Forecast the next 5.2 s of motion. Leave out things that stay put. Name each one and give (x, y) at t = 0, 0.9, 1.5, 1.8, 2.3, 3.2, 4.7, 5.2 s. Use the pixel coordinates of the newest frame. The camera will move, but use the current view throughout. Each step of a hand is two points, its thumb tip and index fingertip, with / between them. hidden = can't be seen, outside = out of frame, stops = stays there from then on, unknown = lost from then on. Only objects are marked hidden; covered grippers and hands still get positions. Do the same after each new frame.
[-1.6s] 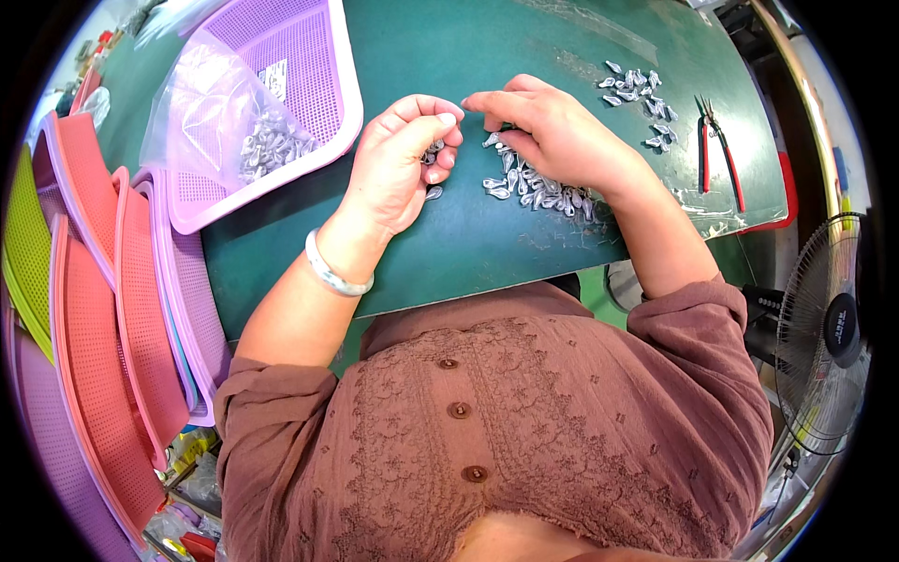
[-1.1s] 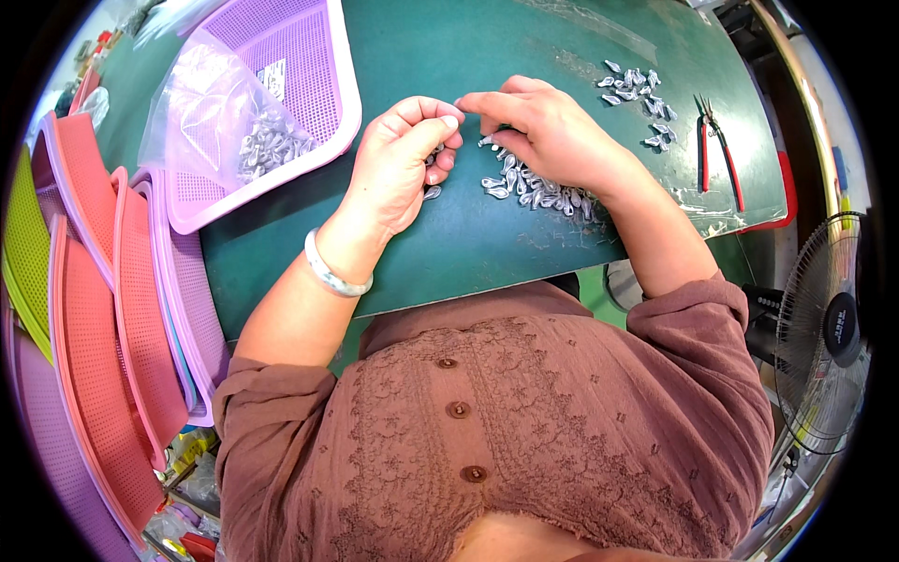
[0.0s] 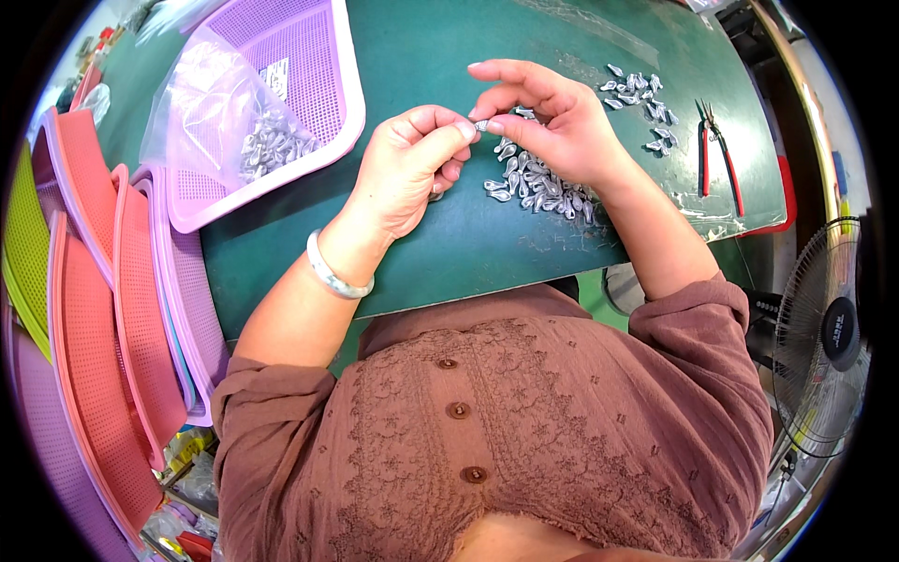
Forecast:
handful of small silver metal pieces: (440, 167) (442, 165) (434, 149) (431, 143) (424, 130) (430, 152) hidden (439, 138)
small silver teardrop piece: (482, 125) (481, 119) (479, 124) (481, 124) (479, 119) (451, 128) hidden hidden
left hand: (466, 123)/(470, 132) (463, 117)/(472, 131) (464, 124)/(472, 125) (466, 126)/(470, 118) (471, 125)/(468, 114) (446, 118)/(446, 117) (462, 124)/(465, 124) (481, 140)/(476, 137)
right hand: (494, 126)/(473, 74) (492, 127)/(476, 66) (496, 129)/(475, 66) (499, 124)/(481, 63) (498, 127)/(478, 60) (508, 138)/(468, 93) (511, 132)/(474, 93) (498, 129)/(473, 77)

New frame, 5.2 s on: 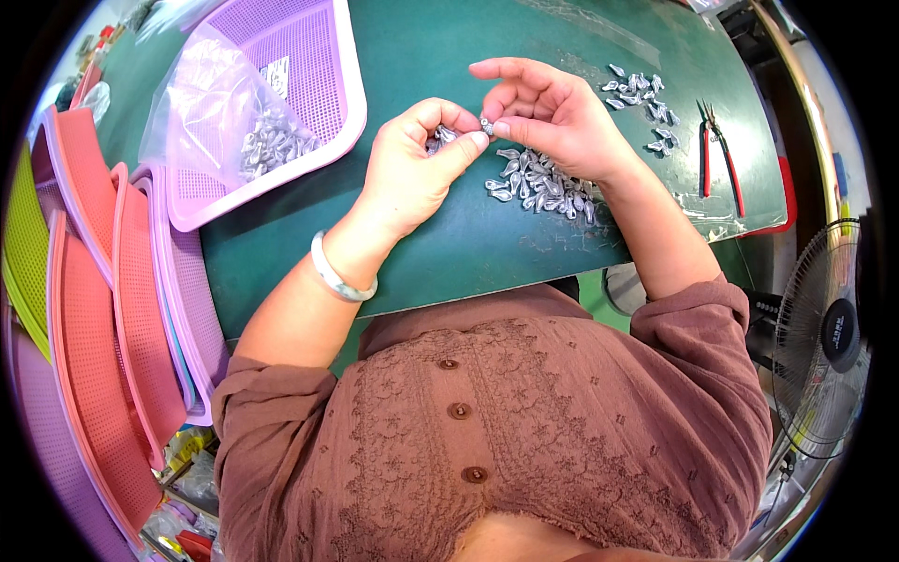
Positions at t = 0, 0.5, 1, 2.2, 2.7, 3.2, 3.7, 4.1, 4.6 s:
small silver teardrop piece: (486, 125) (487, 131) (485, 128) (481, 117) (479, 119) (480, 115) (447, 123) hidden hidden
small silver teardrop piece: hidden hidden hidden hidden hidden hidden (505, 161) (490, 127) (486, 133)
left hand: (483, 139)/(477, 136) (481, 138)/(475, 130) (480, 138)/(474, 130) (466, 120)/(472, 127) (472, 128)/(471, 121) (470, 122)/(467, 118) (435, 109)/(446, 104) (486, 138)/(479, 127) (489, 146)/(481, 132)
right hand: (499, 129)/(474, 76) (496, 137)/(466, 81) (494, 136)/(466, 82) (497, 128)/(475, 71) (496, 128)/(477, 70) (499, 129)/(474, 75) (518, 142)/(476, 116) (500, 119)/(478, 72) (498, 130)/(466, 77)

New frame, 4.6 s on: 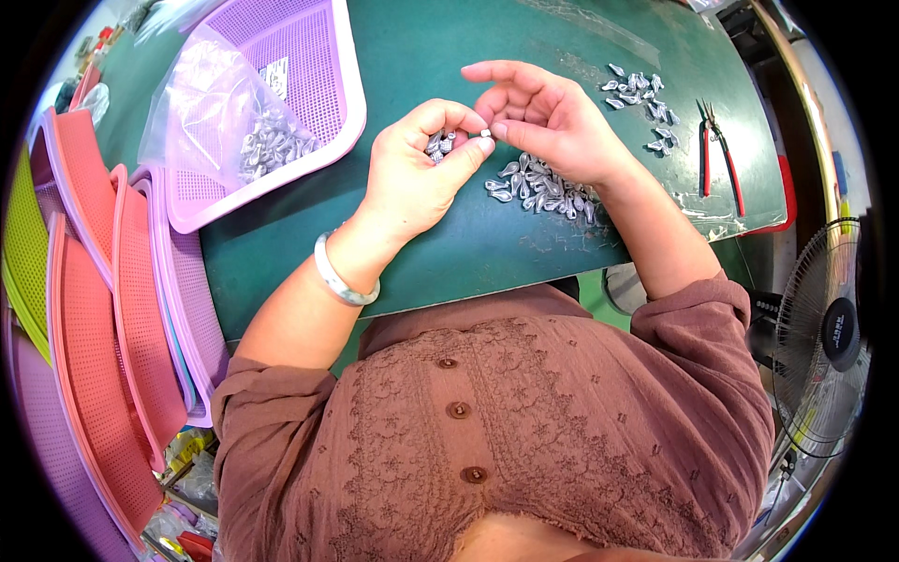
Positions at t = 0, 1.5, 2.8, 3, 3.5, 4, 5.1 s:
handful of small silver metal pieces: (440, 145) (419, 133) (438, 153) (429, 147) (440, 165) (435, 137) hidden
small silver teardrop piece: (486, 133) (478, 124) (460, 113) (436, 123) hidden hidden hidden
small silver teardrop piece: hidden hidden (508, 168) (507, 168) (495, 129) (487, 127) (485, 123)
left hand: (488, 146)/(481, 132) (467, 120)/(464, 117) (448, 123)/(460, 119) (429, 123)/(451, 113) (463, 121)/(470, 129) (475, 132)/(476, 135) (465, 120)/(474, 136)
right hand: (498, 130)/(465, 77) (494, 131)/(472, 73) (508, 127)/(483, 68) (523, 150)/(478, 115) (513, 132)/(482, 71) (501, 130)/(474, 70) (500, 130)/(474, 68)

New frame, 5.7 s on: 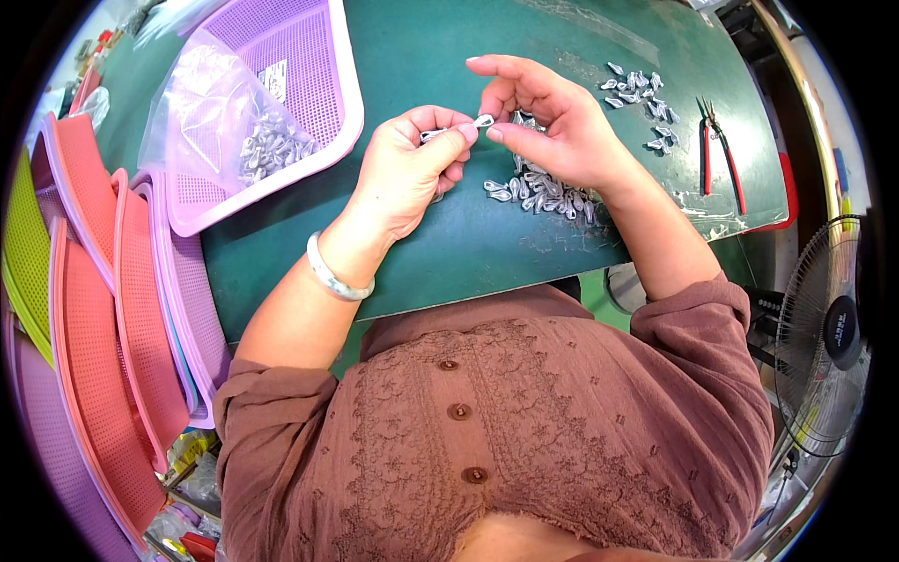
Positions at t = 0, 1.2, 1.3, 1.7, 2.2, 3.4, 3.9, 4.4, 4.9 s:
handful of small silver metal pieces: (431, 135) (434, 139) (433, 138) (423, 149) (432, 156) (431, 141) (434, 164) (272, 125) hidden
small silver teardrop piece: (483, 122) (481, 127) (481, 127) (438, 127) hidden hidden hidden hidden hidden
small silver teardrop piece: (493, 185) (493, 185) (493, 185) (489, 185) (485, 143) (488, 128) hidden hidden hidden
left hand: (472, 129)/(472, 132) (484, 136)/(473, 124) (482, 134)/(471, 124) (429, 112)/(436, 110) (449, 115)/(453, 121) (475, 131)/(473, 136) (455, 117)/(465, 131) (293, 31)/(315, 29) (176, 86)/(175, 92)
right hand: (495, 131)/(472, 72) (496, 135)/(469, 72) (494, 136)/(469, 72) (500, 178)/(477, 142) (500, 143)/(472, 107) (498, 136)/(474, 78) (619, 60)/(612, 48) (593, 59)/(595, 36) (577, 59)/(577, 35)

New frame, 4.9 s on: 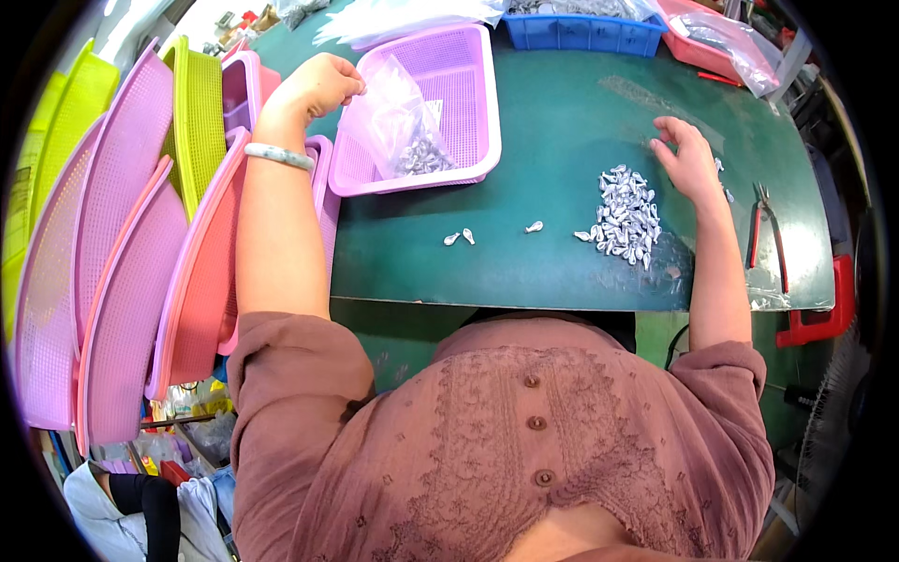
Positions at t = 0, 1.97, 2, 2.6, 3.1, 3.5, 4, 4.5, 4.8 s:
small silver teardrop piece: (535, 226) (559, 201) (559, 201) (554, 208) (555, 209) (554, 209) (554, 213) (548, 217) (539, 225)
left hand: (365, 88)/(360, 92) (556, 208)/(557, 199) (555, 209)/(557, 199) (547, 215)/(548, 209) (549, 214)/(548, 208) (543, 218)/(544, 207) (547, 221)/(548, 213) (546, 221)/(551, 214) (537, 225)/(546, 206)
right hand: (656, 144)/(658, 123) (570, 202)/(548, 167) (570, 203)/(548, 168) (567, 212)/(547, 172) (564, 216)/(549, 163) (566, 216)/(552, 157) (567, 216)/(553, 160) (579, 213)/(555, 168) (590, 234)/(562, 197)

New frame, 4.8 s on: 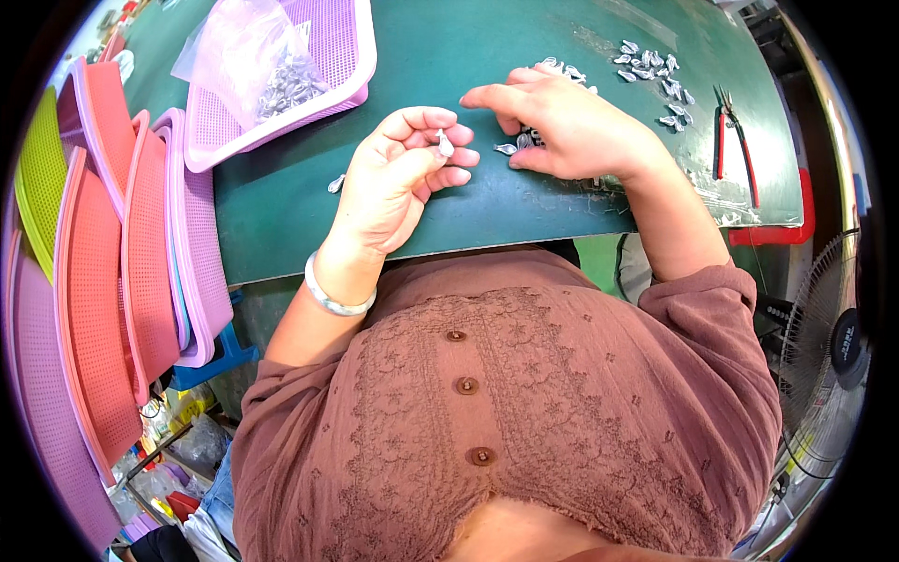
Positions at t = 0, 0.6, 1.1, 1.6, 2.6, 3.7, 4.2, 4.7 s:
small silver teardrop piece: (506, 149) (482, 129) (477, 133) (469, 134) (438, 176) hidden hidden hidden
small silver teardrop piece: hidden hidden hidden hidden (516, 147) (485, 129) (473, 117) (474, 111)
left hand: (442, 146)/(451, 119) (459, 146)/(469, 138) (463, 131)/(470, 142) (455, 130)/(467, 137) (451, 149)/(469, 137) (476, 126)/(474, 121) (449, 111)/(457, 110) (457, 112)/(465, 102)
right hand: (517, 146)/(473, 104) (494, 136)/(453, 73) (492, 136)/(451, 75) (493, 137)/(451, 73) (525, 131)/(485, 109) (493, 118)/(458, 72) (487, 125)/(457, 61) (487, 122)/(457, 53)

